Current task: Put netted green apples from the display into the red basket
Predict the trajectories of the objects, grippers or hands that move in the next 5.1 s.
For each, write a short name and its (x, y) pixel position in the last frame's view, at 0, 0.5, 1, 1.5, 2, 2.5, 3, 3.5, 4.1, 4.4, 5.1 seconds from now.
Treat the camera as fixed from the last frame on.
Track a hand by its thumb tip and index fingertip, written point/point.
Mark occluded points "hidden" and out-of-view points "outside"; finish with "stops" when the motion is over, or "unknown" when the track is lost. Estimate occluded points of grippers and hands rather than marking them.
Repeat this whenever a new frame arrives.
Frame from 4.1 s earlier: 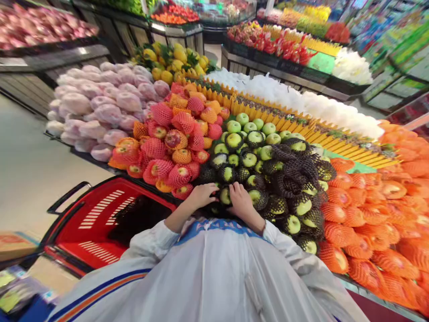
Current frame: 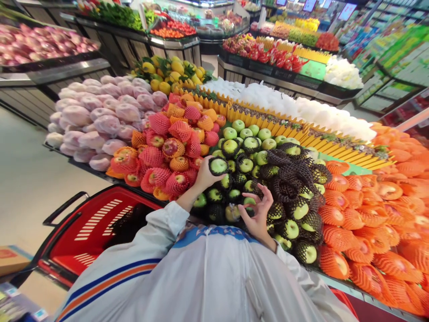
green apple in black foam net: (218, 166) (234, 168) stops
green apple: (217, 154) (217, 154) (231, 144) (233, 148) (236, 152) (228, 198) (225, 202) stops
black foam netting: hidden hidden (302, 184) (313, 186) (336, 191) (293, 192) (260, 206) (244, 211) (234, 214) (224, 209) (217, 212)
left hand: (225, 174)/(215, 158) (240, 179)/(231, 161) (232, 147)/(228, 136) unknown
right hand: (240, 205)/(262, 188) (265, 207)/(283, 200) (291, 192)/(306, 185) (305, 184)/(308, 184) (340, 197)/(344, 205) (303, 195)/(308, 195) (269, 199)/(273, 205) (247, 213)/(259, 218) (235, 227)/(248, 228) (242, 220)/(248, 222) (231, 229)/(225, 217)

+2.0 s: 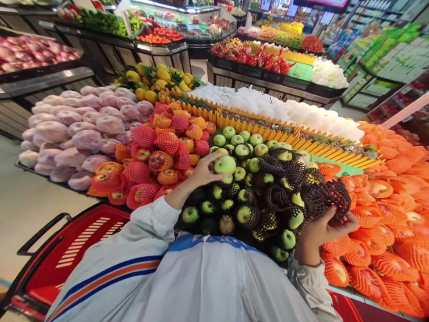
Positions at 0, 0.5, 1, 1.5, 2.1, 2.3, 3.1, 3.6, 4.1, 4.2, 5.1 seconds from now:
green apple: (225, 165) (221, 211) (218, 215) (218, 216) (217, 217) (216, 219) (217, 217) (217, 217) (218, 219) (218, 219) (221, 221)
black foam netting: (328, 200) (286, 203) (253, 220) (236, 227) (226, 231) (216, 226) (208, 230) (212, 230) (218, 222) (219, 222) (221, 220)
left hand: (228, 174)/(227, 155) (224, 221)/(226, 203) (220, 226)/(223, 205) (219, 214)/(226, 219) (215, 213)/(213, 216) (199, 206)/(204, 209) unknown
right hand: (333, 207)/(338, 214) (296, 206)/(302, 205) (262, 212)/(266, 218) (240, 229)/(253, 233) (227, 246)/(242, 245) (235, 236)/(242, 237) (223, 249)/(217, 235) (228, 226)/(225, 224) (230, 227)/(227, 219) (227, 230)/(225, 218) (225, 233)/(229, 207)

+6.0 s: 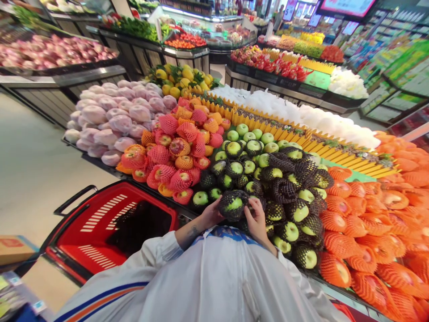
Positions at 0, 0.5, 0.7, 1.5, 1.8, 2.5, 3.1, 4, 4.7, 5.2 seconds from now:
green apple: (233, 206) (236, 208) (238, 210) (240, 208) (239, 211) (237, 195) (236, 183) (228, 191) (238, 188) (238, 187)
black foam netting: (233, 207) (235, 208) (237, 210) (245, 210) (245, 213) (300, 214) (297, 210) (267, 184) (267, 184) (277, 193)
left hand: (223, 196)/(233, 200) (227, 199)/(235, 203) (232, 200)/(232, 198) (237, 217)/(244, 200) (241, 224)/(245, 201) (249, 216)/(252, 196) (239, 193)/(236, 174) (227, 203)/(233, 185) (237, 199)/(238, 180) (241, 200)/(237, 177)
right hand: (246, 206)/(243, 200) (228, 222)/(245, 193) (229, 222)/(243, 194) (240, 218)/(251, 202) (244, 225)/(251, 203) (290, 216)/(312, 214) (286, 210)/(311, 210) (235, 204)/(237, 190) (245, 215)/(248, 193) (266, 195)/(277, 187)

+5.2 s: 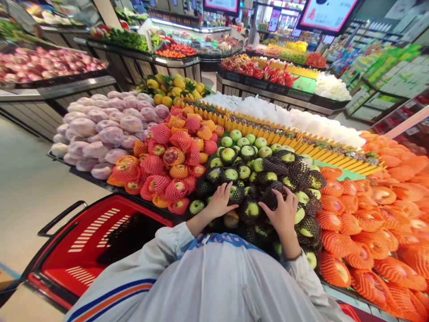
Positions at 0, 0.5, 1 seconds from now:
black foam netting: (273, 196) (270, 194) (253, 224)
left hand: (238, 205)/(232, 182) (239, 217)/(237, 191) (251, 225)/(253, 216)
right hand: (262, 200)/(273, 191) (268, 203)/(272, 190) (259, 238)/(258, 214)

